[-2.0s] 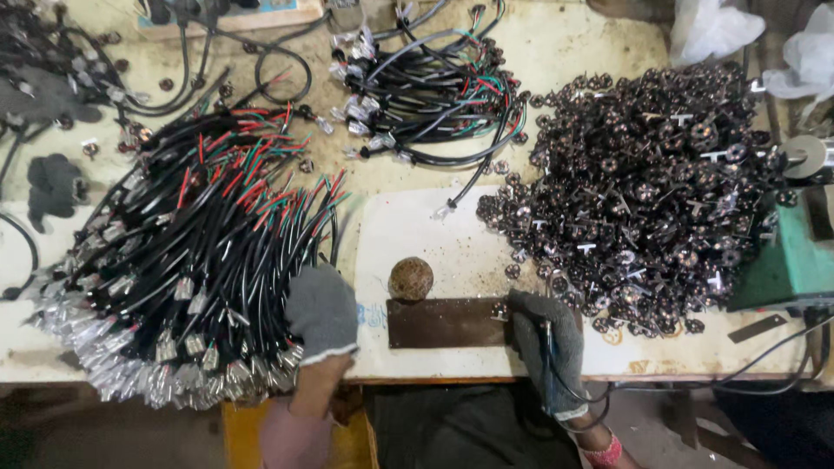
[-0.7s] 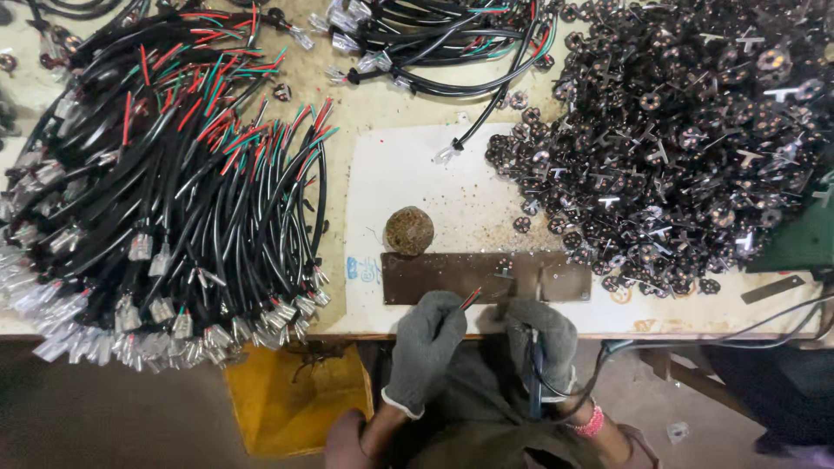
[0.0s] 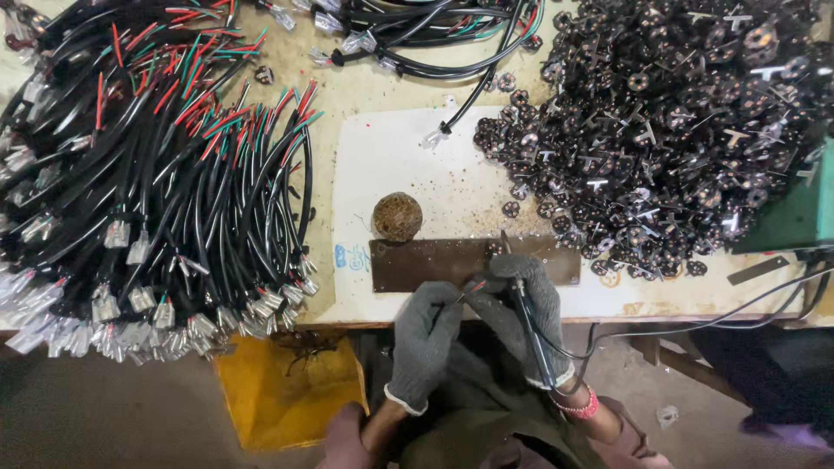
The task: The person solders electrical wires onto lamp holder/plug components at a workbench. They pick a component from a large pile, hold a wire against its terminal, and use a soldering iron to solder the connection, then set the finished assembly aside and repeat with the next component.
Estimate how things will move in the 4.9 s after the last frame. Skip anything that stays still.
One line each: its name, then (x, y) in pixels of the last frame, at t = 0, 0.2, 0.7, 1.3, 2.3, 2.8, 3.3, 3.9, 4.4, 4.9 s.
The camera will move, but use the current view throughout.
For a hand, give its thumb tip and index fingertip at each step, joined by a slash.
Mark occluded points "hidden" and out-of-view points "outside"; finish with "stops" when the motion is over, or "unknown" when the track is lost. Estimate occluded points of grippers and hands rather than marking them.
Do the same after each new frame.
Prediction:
soldering iron with blue handle: (526, 313) (532, 324) (525, 336) (532, 328) (549, 356) (535, 349) (537, 349) stops
black cable with red and green leads and clear connector: (461, 297) (459, 299) (458, 305) (431, 315) (460, 278) (463, 277) (467, 279) stops
small black lamp holder disc with metal terminals: (495, 250) (495, 250) (495, 250) (495, 250) (470, 264) stops
left hand: (452, 306)/(454, 300) (451, 303)/(450, 295) (457, 313)/(457, 310) (442, 303)/(441, 304) (466, 286)/(463, 277) (470, 281)/(464, 278) (472, 284)/(464, 285) (471, 287)/(466, 281) (472, 285)/(464, 285) (472, 287)/(461, 291)
right hand: (476, 299)/(498, 269) (472, 306)/(494, 279) (477, 322)/(487, 293) (488, 296)/(512, 282) (516, 325)/(516, 303) (496, 330)/(502, 311) (499, 335)/(503, 314) (504, 329)/(508, 311) stops

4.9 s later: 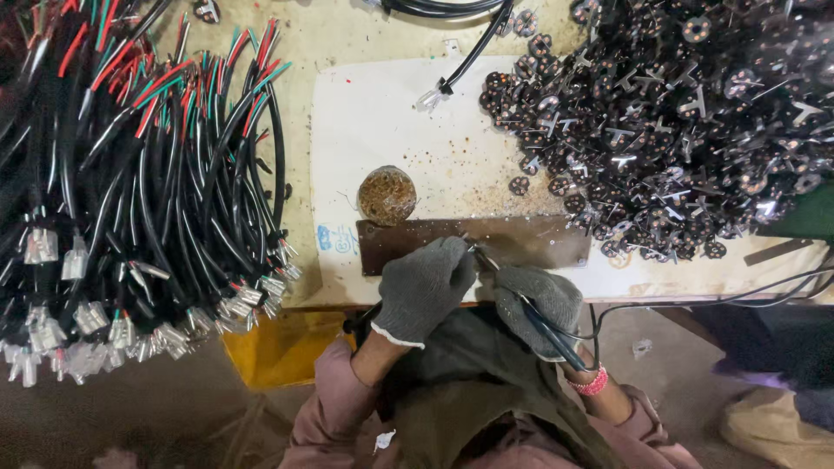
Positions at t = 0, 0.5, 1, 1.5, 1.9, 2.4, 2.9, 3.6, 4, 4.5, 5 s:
soldering iron with blue handle: (536, 314) (540, 313) (554, 333) (495, 285) (509, 265) (547, 296) (490, 317) (528, 305) (523, 310) (521, 313) (536, 303)
black cable with red and green leads and clear connector: (465, 251) (466, 248) (437, 263) (444, 261) (449, 260) (440, 259) (435, 261) (450, 266) (450, 267) (454, 265) (459, 261)
small black lamp holder disc with metal terminals: (470, 245) (471, 243) (446, 252) (461, 248) (458, 247) (456, 247) (456, 242) (464, 243) (453, 258) (453, 249) (455, 244)
left hand: (468, 257)/(456, 261) (471, 255)/(465, 247) (441, 256)/(433, 263) (462, 265)/(447, 264) (459, 256)/(445, 259) (451, 256)/(441, 259) (446, 244)/(441, 245) (458, 269)/(440, 265) (451, 291)/(451, 279) (455, 275)/(454, 274) (460, 270)/(458, 262)
right hand: (500, 297)/(506, 276) (504, 296)/(508, 280) (537, 298)/(525, 298) (480, 260)/(480, 238) (465, 250)/(456, 220) (515, 269)/(528, 250) (467, 298)/(465, 282) (479, 279)/(490, 262) (477, 294)/(500, 276) (479, 278)/(513, 266) (487, 271)/(512, 247)

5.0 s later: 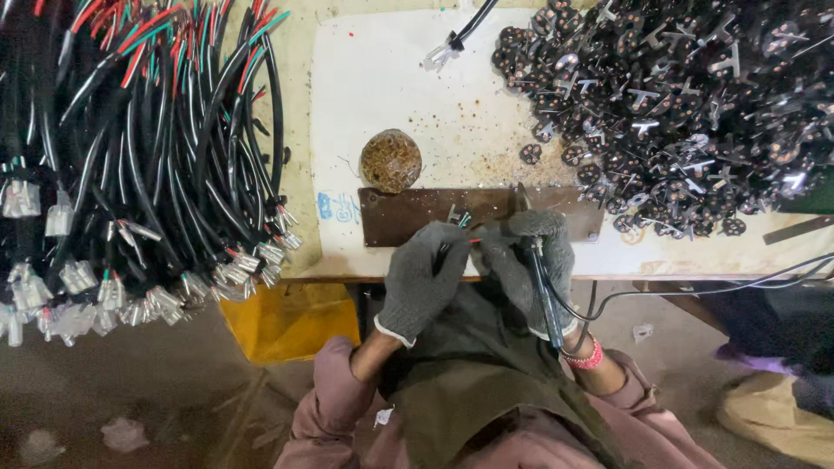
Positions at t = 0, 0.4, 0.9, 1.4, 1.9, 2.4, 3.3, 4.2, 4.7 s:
soldering iron with blue handle: (542, 280) (533, 288) (557, 279) (512, 281) (521, 276) (516, 270) (535, 312) (535, 307) (527, 308)
black cable with red and green leads and clear connector: (464, 236) (480, 244) (354, 175) (465, 260) (464, 236) (462, 233) (374, 289) stops
small black lamp holder disc with metal terminals: (460, 218) (482, 232) (349, 157) (463, 239) (470, 227) stops
left hand: (465, 246)/(463, 237) (476, 249)/(479, 247) (375, 183)/(373, 178) (457, 271)/(455, 263) (463, 244)/(459, 230) (462, 239)/(459, 229) (470, 241)/(461, 227) stops
right hand: (493, 247)/(519, 222) (503, 250)/(548, 247) (520, 246)/(547, 237) (480, 265)/(490, 247) (486, 241)/(501, 223) (475, 252)/(494, 227) (509, 287)/(507, 270) (496, 290)/(506, 272) (493, 293)/(496, 274)

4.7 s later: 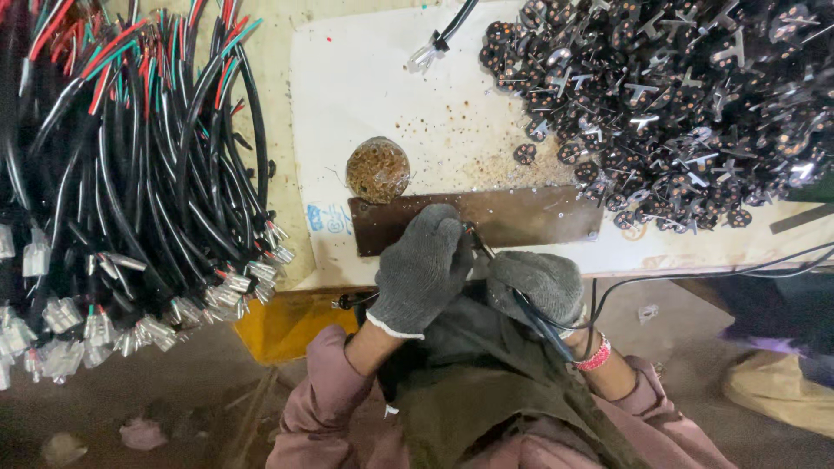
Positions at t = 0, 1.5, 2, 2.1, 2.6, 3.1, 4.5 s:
soldering iron with blue handle: (528, 305) (568, 265) (545, 207) (533, 254) (531, 249) (504, 283) (559, 243)
black cable with red and green leads and clear connector: (373, 294) (369, 294) (352, 294) (350, 295) (354, 296) (353, 295) hidden
small black lamp holder disc with metal terminals: (468, 228) (467, 224) (438, 218) (439, 217) hidden hidden hidden
left hand: (466, 239)/(458, 227) (461, 239)/(453, 230) (436, 223)/(428, 225) (435, 224)/(427, 228) (436, 224)/(429, 229) (439, 222)/(433, 225) (510, 142)/(509, 53)
right hand: (493, 290)/(495, 272) (543, 253)/(544, 235) (516, 175)/(530, 161) (502, 216)/(503, 212) (498, 223)/(506, 208) (512, 242)/(497, 218) (518, 216)/(542, 201)

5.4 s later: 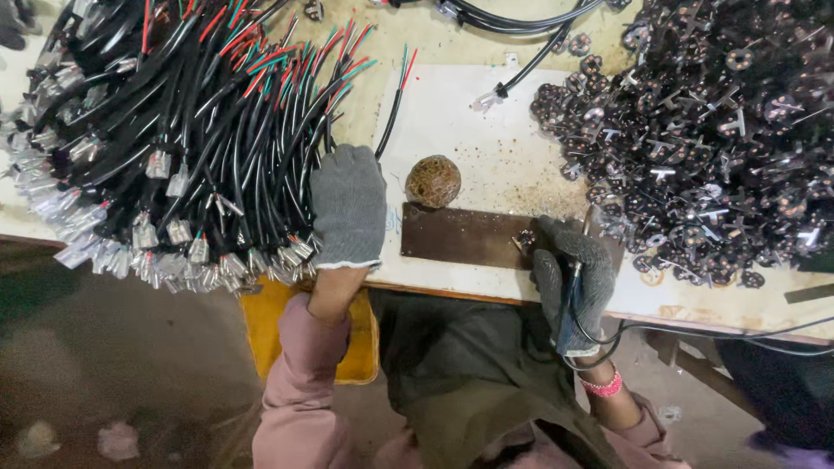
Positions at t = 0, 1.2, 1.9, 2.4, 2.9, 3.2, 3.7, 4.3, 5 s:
soldering iron with blue handle: (572, 287) (609, 347) (563, 326) (562, 328) (554, 324) (564, 323) (562, 303) (571, 311) (552, 345)
black cable with red and green leads and clear connector: (380, 149) (473, 280) (484, 283) (490, 282) (437, 304) (445, 308) (408, 247) (392, 297) (395, 293)
small black lamp holder disc with metal terminals: (524, 241) (524, 241) (524, 241) (524, 241) (524, 241) (524, 241) (524, 241) (502, 248) (502, 245)
left hand: (368, 170)/(363, 164) (477, 286)/(474, 283) (481, 294)/(478, 282) (474, 306)/(486, 284) (474, 301)/(478, 290) (484, 307)/(487, 303) (428, 230)/(421, 228) (491, 272)/(484, 266) (496, 270)/(485, 265)
right hand: (542, 254)/(560, 241) (552, 283)/(542, 281) (509, 291)/(545, 275) (503, 293)/(531, 281) (506, 307)/(532, 274) (511, 294)/(539, 274) (525, 268)/(554, 254) (525, 301)/(546, 267) (520, 321)/(527, 304)

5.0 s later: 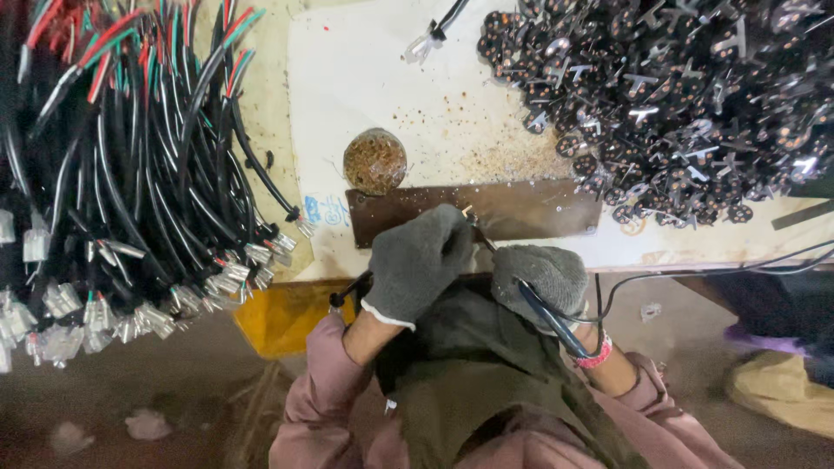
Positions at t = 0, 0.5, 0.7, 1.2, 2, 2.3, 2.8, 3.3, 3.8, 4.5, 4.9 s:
soldering iron with blue handle: (534, 300) (537, 294) (537, 294) (535, 302) (544, 300) (542, 297) (539, 297) (540, 296) (542, 299) (547, 295) (575, 297)
right hand: (500, 278)/(505, 262) (498, 278)/(506, 259) (499, 272)/(505, 253) (498, 281)/(502, 262) (508, 275)/(515, 261) (503, 275)/(511, 254) (499, 279)/(507, 257) (501, 275)/(507, 255) (505, 284)/(507, 262) (517, 275)/(521, 254) (538, 256)/(543, 244)

